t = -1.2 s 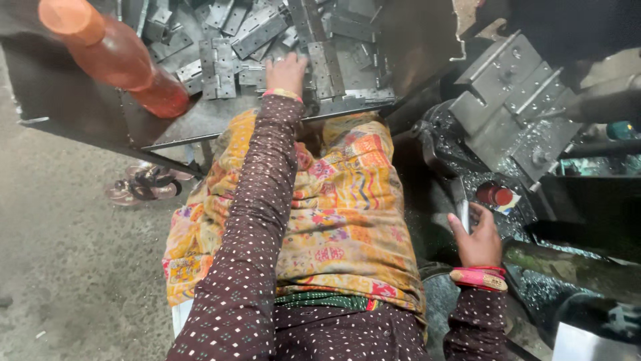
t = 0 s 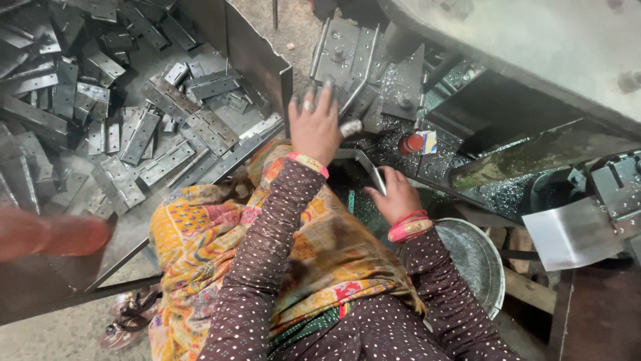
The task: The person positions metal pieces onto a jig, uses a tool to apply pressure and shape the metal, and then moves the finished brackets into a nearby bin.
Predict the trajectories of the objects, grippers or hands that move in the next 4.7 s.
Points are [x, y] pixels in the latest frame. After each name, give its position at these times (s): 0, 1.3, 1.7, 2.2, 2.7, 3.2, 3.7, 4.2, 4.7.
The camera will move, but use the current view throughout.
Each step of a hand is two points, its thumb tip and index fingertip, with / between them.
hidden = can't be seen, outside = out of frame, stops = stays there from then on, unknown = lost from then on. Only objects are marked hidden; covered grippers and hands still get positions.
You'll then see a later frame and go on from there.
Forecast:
steel hinge piece: [322, 98] [356, 94] [356, 80] [362, 70] [361, 61] [355, 78] [353, 109] [343, 93] [356, 94]
bent metal lever handle: [375, 176] [369, 186] [370, 178] [377, 178] [375, 179] [369, 173] [369, 176] [365, 167] [365, 188]
left hand: [350, 129]/[336, 106] [358, 122]/[355, 113] [364, 102]/[358, 90] [366, 102]/[363, 93] [361, 93]/[361, 86] [357, 122]/[356, 113] [363, 124]/[367, 118] [354, 123]/[339, 101] [353, 126]/[351, 109]
right hand: [367, 189]/[381, 170] [364, 205]/[379, 196] [367, 202]/[383, 189] [367, 197]/[386, 183] [366, 200]/[387, 190] [371, 183]/[389, 164] [377, 179]/[399, 158] [377, 181]/[396, 160] [357, 212]/[374, 192]

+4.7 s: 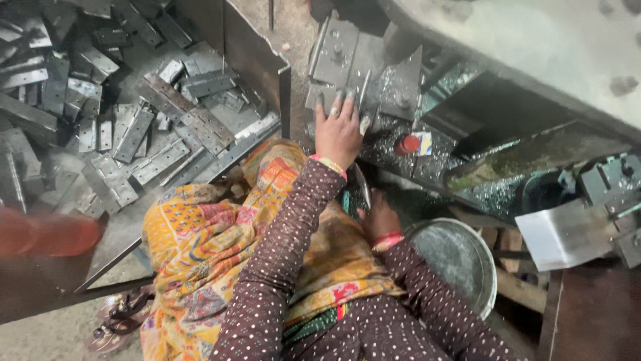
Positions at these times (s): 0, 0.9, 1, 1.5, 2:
steel hinge piece: [355, 92] [357, 73] [354, 71] [357, 67] [361, 57]
bent metal lever handle: [363, 187] [368, 181] [364, 188] [362, 186] [375, 176]
left hand: [352, 124]/[350, 108] [358, 101]/[357, 90] [357, 100]/[356, 89] [356, 103]/[356, 96] [361, 87]/[360, 76]
right hand: [356, 211]/[372, 191] [359, 205]/[381, 187] [357, 207]/[378, 197] [357, 210]/[376, 199] [363, 198]/[387, 182]

